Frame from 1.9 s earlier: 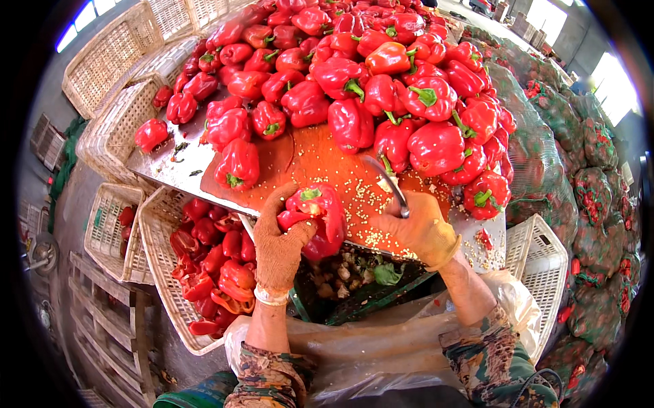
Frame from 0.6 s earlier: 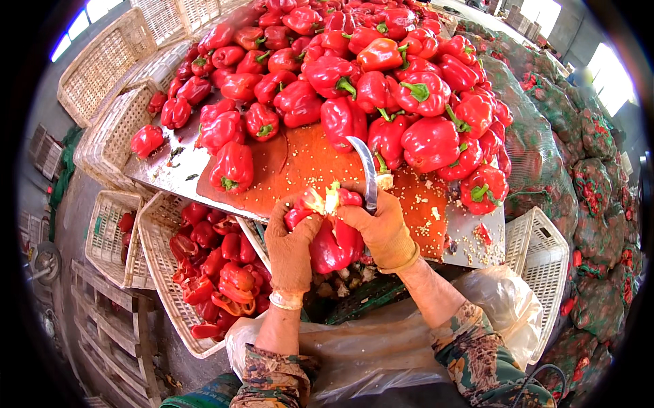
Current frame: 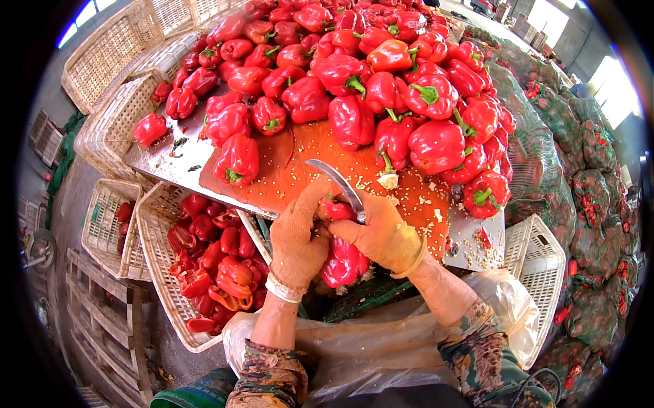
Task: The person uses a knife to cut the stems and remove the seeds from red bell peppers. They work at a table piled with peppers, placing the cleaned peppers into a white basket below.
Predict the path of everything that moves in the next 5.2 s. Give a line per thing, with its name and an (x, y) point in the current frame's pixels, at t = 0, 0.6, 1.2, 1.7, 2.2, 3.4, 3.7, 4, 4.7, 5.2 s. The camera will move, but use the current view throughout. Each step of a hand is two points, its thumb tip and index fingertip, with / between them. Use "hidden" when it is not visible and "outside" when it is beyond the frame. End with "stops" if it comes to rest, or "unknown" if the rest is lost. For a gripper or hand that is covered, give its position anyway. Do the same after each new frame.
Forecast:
curved metal knife: (349, 194) (415, 169) (367, 121) (348, 141) (341, 150) (342, 174) (337, 175) (346, 209) (343, 237) (332, 180)
red bell pepper: (342, 250) (376, 229) (184, 309) stops
long red bell pepper: (350, 121) (350, 121) (352, 119) (330, 139) (303, 169) (325, 184) (326, 188) (326, 187) (311, 193) (313, 206)
pepper core with green stem: hidden (289, 197) (338, 261) hidden hidden hidden hidden hidden hidden hidden
left hand: (324, 228)/(326, 186) (297, 204)/(290, 187) (321, 215)/(314, 199) (302, 197)/(288, 177) (293, 171)/(267, 145) (316, 176)/(306, 145) (320, 177)/(309, 152) (318, 178)/(308, 153) (305, 187)/(276, 161) (298, 196)/(281, 169)
right hand: (335, 224)/(334, 206) (381, 207)/(383, 186) (353, 136)/(378, 125) (336, 163)/(355, 140) (340, 164)/(346, 172) (351, 191)/(352, 191) (352, 206)/(350, 198) (354, 237)/(352, 227) (358, 260)/(355, 250) (322, 203)/(327, 173)

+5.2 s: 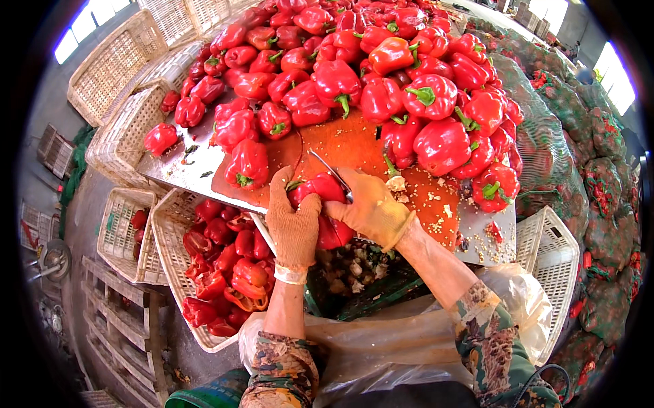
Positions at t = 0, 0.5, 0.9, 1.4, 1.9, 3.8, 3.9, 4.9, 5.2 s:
curved metal knife: (339, 181) (338, 178) (357, 171) (368, 166) (368, 168) (355, 183) (357, 182) (376, 167) (416, 164)
long red bell pepper: (322, 207) (322, 216) (324, 215) (355, 201) (355, 203) (314, 202) (315, 202) (335, 207) (377, 191)
left hand: (307, 198)/(289, 173) (305, 214)/(300, 187) (303, 215)/(298, 183) (340, 200)/(337, 159) (330, 191)/(331, 164) (326, 205)/(309, 181) (328, 205)/(311, 181) (357, 217)/(342, 186) (324, 197)/(316, 173)
right hand: (331, 203)/(334, 174) (329, 198)/(326, 175) (345, 192)/(348, 177) (354, 192)/(356, 160) (355, 193)/(358, 167) (346, 214)/(356, 185) (349, 214)/(358, 182) (376, 194)/(373, 176) (400, 184)/(401, 167)

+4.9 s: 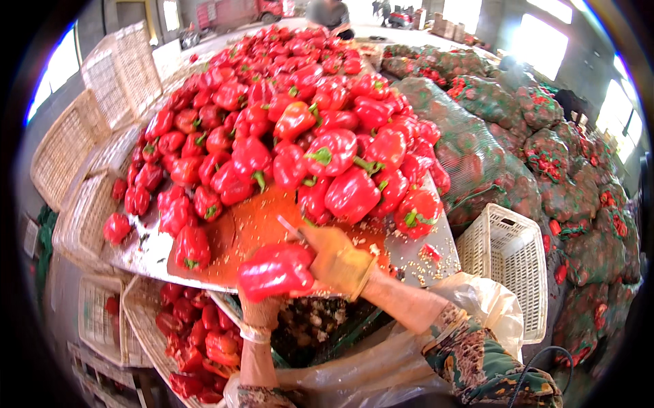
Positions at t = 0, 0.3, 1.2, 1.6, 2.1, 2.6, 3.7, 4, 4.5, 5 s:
curved metal knife: (295, 232) (336, 216) (256, 243) (266, 251) (291, 255) (299, 233) (298, 241) (294, 240) (279, 255) (278, 267)
long red bell pepper: (277, 271) (309, 248) (193, 297) (215, 378) stops
red bell pepper: (192, 248) (192, 248) (192, 248) (192, 246) (238, 243) (251, 239) stops
left hand: (294, 277)/(275, 253) (259, 267)/(248, 247) (247, 274)/(245, 267) (188, 255)/(167, 243) (214, 249)/(205, 236) (254, 245)/(231, 228) (242, 239)/(227, 225) (252, 242)/(238, 226) (255, 246)/(239, 231) (238, 239)/(218, 228)
right hand: (301, 254)/(294, 239) (325, 238)/(323, 222) (228, 265)/(222, 240) (244, 256)/(250, 252) (271, 245)/(271, 252) (282, 242)/(280, 238) (300, 251)/(297, 243) (296, 249)/(288, 247) (283, 259)/(269, 248) (291, 283)/(274, 260)

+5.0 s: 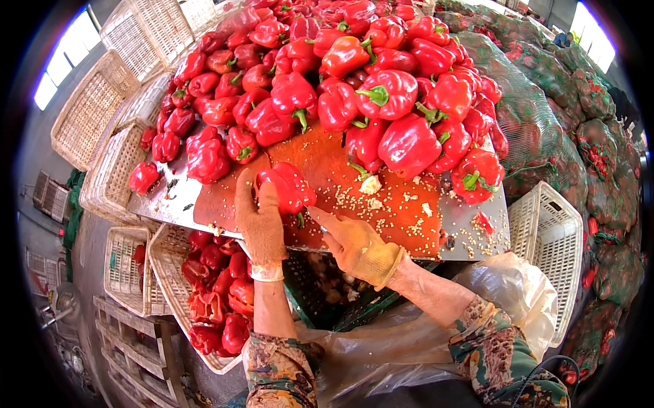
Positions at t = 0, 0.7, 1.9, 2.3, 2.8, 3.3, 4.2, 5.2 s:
curved metal knife: (315, 218) (332, 237) (351, 265) (345, 198) (327, 192) (329, 186) (295, 235) (336, 196)
red bell pepper: (286, 189) (301, 199) (301, 210) (305, 214) (302, 212) (307, 216) (282, 243) (290, 241)
pepper core with green stem: hidden hidden hidden hidden hidden hidden (299, 247) (346, 323)
left hand: (271, 185)/(250, 172) (294, 195)/(272, 170) (288, 204)/(283, 188) (295, 206)/(283, 186) (298, 220)/(286, 196) (305, 225)/(292, 200) (279, 228)/(272, 205) (271, 226)/(269, 208)
right hand: (328, 237)/(311, 210) (347, 261)/(331, 231) (369, 292)/(358, 263) (334, 221)/(349, 199) (317, 217)/(332, 199) (325, 200)/(331, 191) (302, 261)/(288, 232) (333, 220)/(332, 202)

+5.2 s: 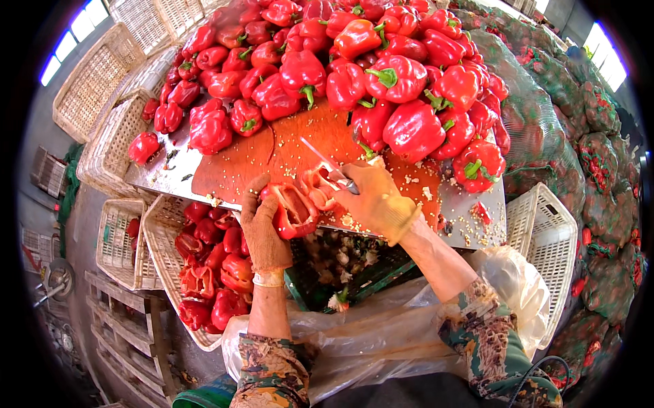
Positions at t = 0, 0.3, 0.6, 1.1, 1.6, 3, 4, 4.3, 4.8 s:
curved metal knife: (338, 172) (339, 192) (326, 181) (237, 197) (360, 69) (353, 168) (351, 174) (345, 166) (355, 171)
red bell pepper: (291, 210) (280, 213) (239, 222) (225, 246) stops
red bell pepper half: (324, 186) (326, 181) (326, 173) (208, 210) hidden hidden hidden hidden hidden
red bell pepper with thick green stem: (396, 79) (396, 79) (396, 79) (396, 79) (393, 76) (323, 181) (336, 185) (338, 175) (345, 179)
left hand: (271, 198)/(270, 180) (272, 207)/(267, 193) (221, 211)/(219, 196) (169, 227)/(146, 224) (176, 224)/(161, 216) (312, 178)/(291, 160) (327, 192)/(316, 156) (332, 190)/(327, 158) (341, 193)/(339, 163)
right hand: (334, 195)/(334, 178) (338, 211)/(331, 183) (334, 201)/(335, 182) (228, 224)/(227, 201) (353, 80)/(355, 65) (344, 189)/(355, 178) (368, 197)/(369, 192) (367, 191)/(361, 182) (375, 202)/(369, 190)

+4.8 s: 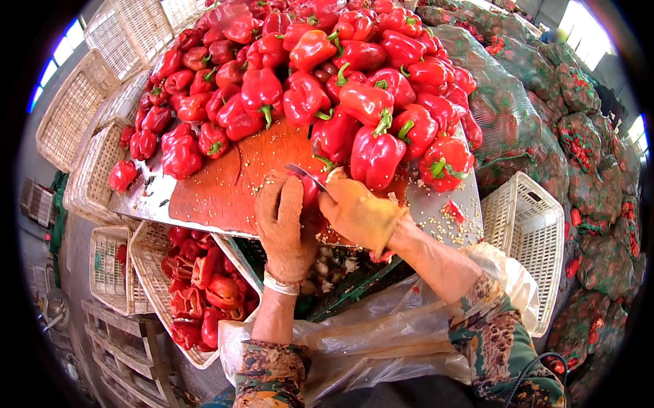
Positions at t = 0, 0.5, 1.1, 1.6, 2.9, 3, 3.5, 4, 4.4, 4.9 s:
curved metal knife: (319, 184) (331, 219) (360, 196) (328, 196) (348, 168) (332, 172) (321, 162) (339, 162) (327, 178) (358, 175)
red bell pepper with thick green stem: (306, 194) (305, 197) (278, 198) (281, 208) (302, 190) (291, 185) (288, 183) (289, 185) (280, 188) (304, 187)
left hand: (305, 207)/(298, 179) (295, 206)/(286, 175) (263, 197)/(247, 180) (263, 203)/(252, 182) (303, 225)/(299, 217) (305, 224)/(303, 216) (301, 223)/(293, 204) (285, 217)/(271, 191) (298, 235)/(279, 205) (315, 230)/(302, 203)
right hand: (341, 212)/(334, 201) (338, 238)/(334, 234) (340, 217)/(348, 211) (312, 197)/(302, 192) (329, 175)/(329, 168) (306, 180)/(315, 168) (298, 194)/(313, 162) (308, 172)/(309, 164) (312, 178)/(308, 190) (343, 174)/(330, 168)

